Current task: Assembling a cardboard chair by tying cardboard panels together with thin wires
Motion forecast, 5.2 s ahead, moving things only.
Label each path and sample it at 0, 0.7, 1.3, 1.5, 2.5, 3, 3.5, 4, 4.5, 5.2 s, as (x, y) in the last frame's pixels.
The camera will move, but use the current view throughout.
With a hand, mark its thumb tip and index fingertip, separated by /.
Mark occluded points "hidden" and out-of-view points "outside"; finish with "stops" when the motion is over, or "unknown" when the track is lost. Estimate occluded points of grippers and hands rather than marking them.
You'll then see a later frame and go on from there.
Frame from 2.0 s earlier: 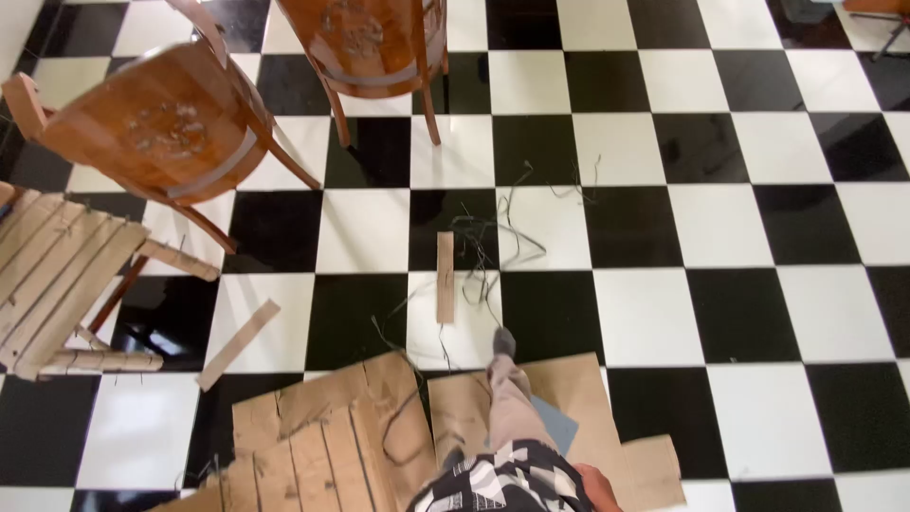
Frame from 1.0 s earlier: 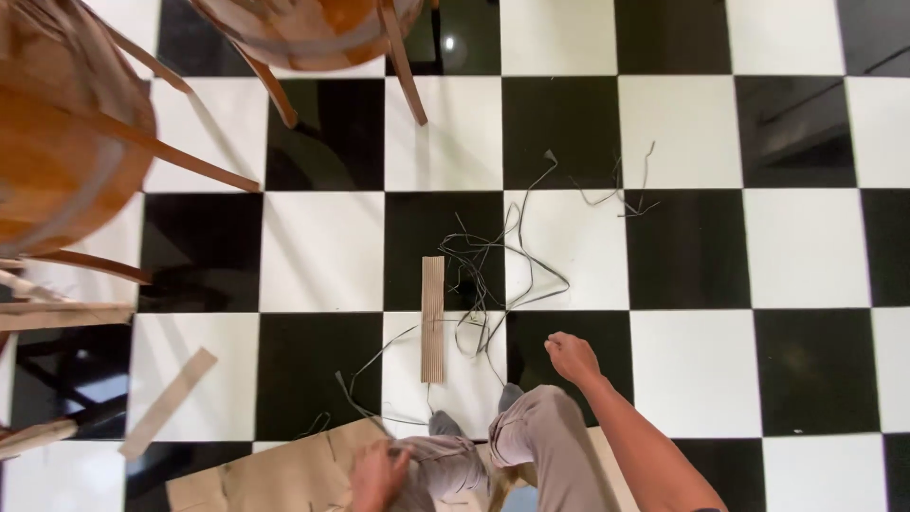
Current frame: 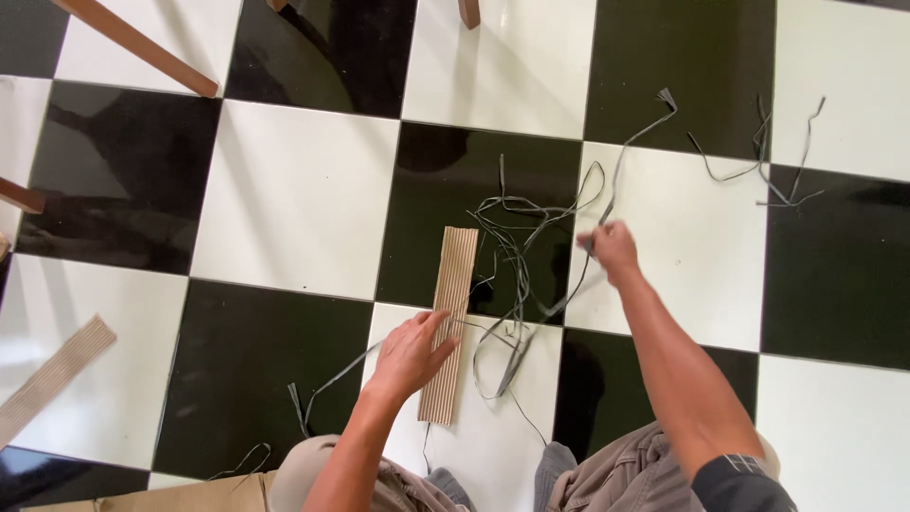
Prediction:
bunch of thin dark wires: (555, 256) (459, 279) (425, 278) (421, 265) (400, 300) (448, 264) (462, 282) (440, 283) (454, 269) outside
left hand: (453, 340)/(448, 313) (311, 250)/(319, 268) (191, 277)/(216, 272) (148, 314)/(175, 294) (241, 231)/(273, 222) (413, 231)/(408, 213) (352, 217)/(378, 232) (314, 216)/(346, 222) (329, 224)/(361, 230) outside
right hand: (598, 229)/(600, 229) (514, 303)/(521, 292) (580, 278)/(579, 274) (663, 181)/(663, 194) (492, 326)/(498, 316) (491, 263)/(485, 263) (544, 238)/(547, 237) (478, 375)/(486, 373) (583, 254)/(579, 263) outside

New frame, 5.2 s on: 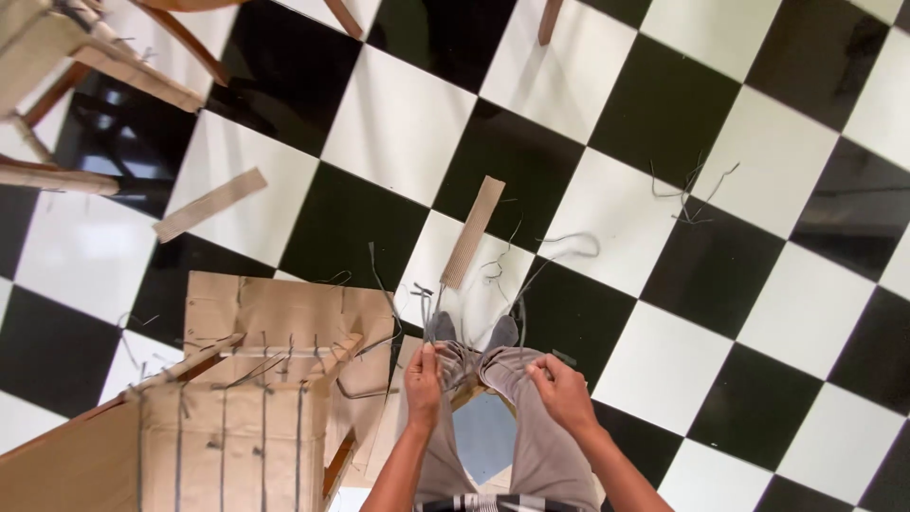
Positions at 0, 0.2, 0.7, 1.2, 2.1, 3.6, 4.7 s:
bunch of thin dark wires: (462, 348) (454, 378) (455, 409) (505, 393) (412, 434) (469, 344) (442, 369)
left hand: (431, 347)/(450, 348) (440, 395)/(455, 407) (443, 425)/(459, 437) (496, 396)/(506, 390) (439, 459)/(455, 440) (482, 366)/(484, 368) (440, 421)/(451, 404)
right hand: (531, 368)/(533, 374) (494, 406)/(492, 411) (520, 433)/(526, 439) (546, 425)/(552, 429) (585, 307)/(596, 304) (498, 239)/(503, 237) (550, 320)/(555, 324)

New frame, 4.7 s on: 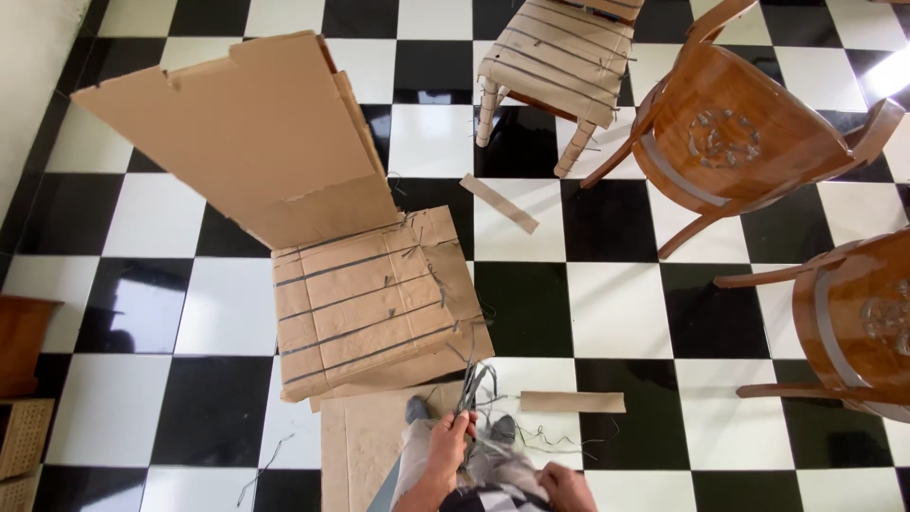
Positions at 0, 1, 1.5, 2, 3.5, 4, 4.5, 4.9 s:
bunch of thin dark wires: (476, 405) (398, 368) (387, 404) (304, 388) (161, 277) (164, 241) (176, 229) (190, 243)
left hand: (464, 416)/(476, 419) (391, 379)/(408, 388) (362, 398)/(382, 405) (292, 389)/(309, 392) (142, 263)/(151, 267) (160, 234)/(170, 240) (155, 209)/(159, 224) (122, 232)/(156, 256)
right hand: (540, 475)/(539, 481) (406, 427)/(408, 423) (426, 433)/(442, 451) (349, 410)/(367, 421) (166, 306)/(174, 324) (129, 257)/(127, 275) (153, 238)/(137, 247) (204, 247)/(189, 244)

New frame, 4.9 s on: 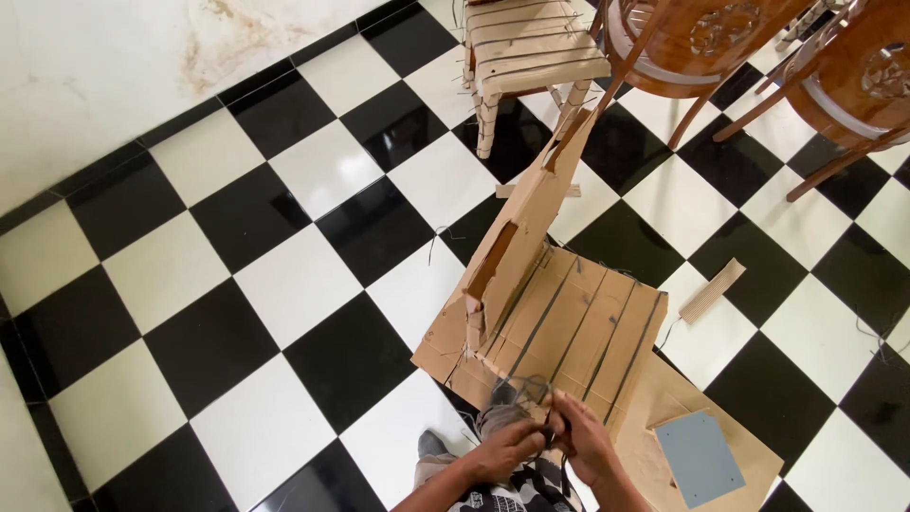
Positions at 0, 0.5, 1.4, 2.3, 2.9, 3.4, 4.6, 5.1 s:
bunch of thin dark wires: (533, 405) (653, 234) (568, 310) stops
single dark tie wire: hidden hidden (618, 320) (718, 242) (512, 370) (476, 339) (527, 241) (573, 116)
left hand: (544, 437)/(552, 435) (514, 377)/(511, 374) (487, 377)/(487, 383) (494, 385)/(502, 378) (459, 393)/(471, 408) (399, 390)/(400, 398) (439, 260)/(448, 270) (506, 133)/(520, 144)
right hand: (565, 394)/(547, 404) (720, 198)/(700, 201) (616, 324)/(612, 341) (800, 284)/(790, 256) (581, 355)/(560, 333) (534, 350)/(559, 327) (599, 288)/(595, 290) (602, 187)/(591, 193)

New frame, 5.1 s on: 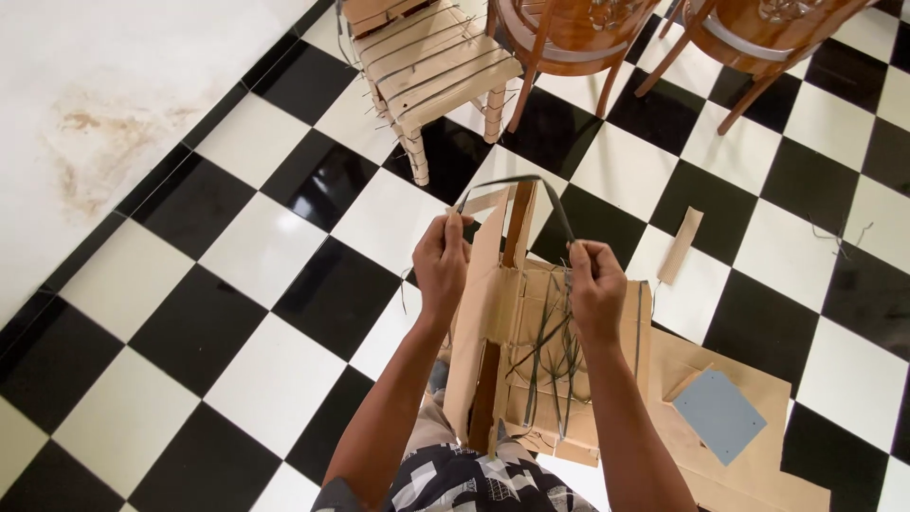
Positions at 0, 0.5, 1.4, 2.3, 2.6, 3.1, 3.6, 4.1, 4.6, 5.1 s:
single dark tie wire: (523, 178) (521, 232) (500, 347) (452, 421) (451, 432) (467, 439) (467, 436) (469, 419) stops
left hand: (456, 218)/(475, 223) (466, 256)/(480, 258) (438, 386)/(450, 384) (439, 408)/(450, 406) (439, 437)/(451, 437) (465, 454)/(467, 461) (466, 453)/(464, 460) (474, 455)/(475, 448) (468, 461)/(475, 449) (464, 456)/(470, 454)
right hand: (578, 245)/(567, 251) (529, 264)/(522, 266) (493, 409)/(477, 404) (463, 466)/(448, 457) (469, 465)/(454, 461) (466, 468)/(457, 462) (460, 472)/(455, 468) (463, 430)/(470, 415) (464, 432)/(462, 417) (466, 448)/(460, 435)

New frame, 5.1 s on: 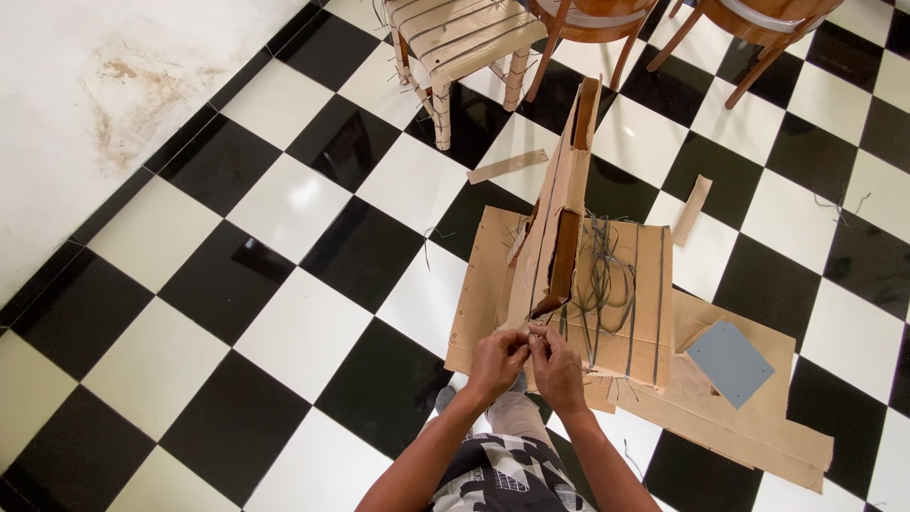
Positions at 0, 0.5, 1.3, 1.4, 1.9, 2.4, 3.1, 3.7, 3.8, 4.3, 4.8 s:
single dark tie wire: (532, 321) (532, 323) (541, 322) (541, 322) (542, 319) (540, 319) (545, 327) (551, 327) (552, 320) stops
left hand: (529, 349)/(533, 348) (529, 339)/(527, 339) (540, 327)/(543, 332) (537, 328)/(542, 331) (538, 331)/(540, 331) (546, 349)/(541, 321) (552, 347)/(552, 341) (546, 338)/(543, 340) (532, 328)/(532, 330) (534, 339)/(544, 328) (546, 343)/(558, 350)
right hand: (534, 338)/(527, 329) (536, 340)/(531, 339) (546, 342)/(547, 340) (547, 340)/(548, 337) (546, 335)/(551, 325) (551, 338)/(548, 332) (559, 349)/(550, 338) (571, 338)/(576, 344) (585, 333)/(583, 333) (593, 334)/(574, 320) (573, 316)/(569, 322)

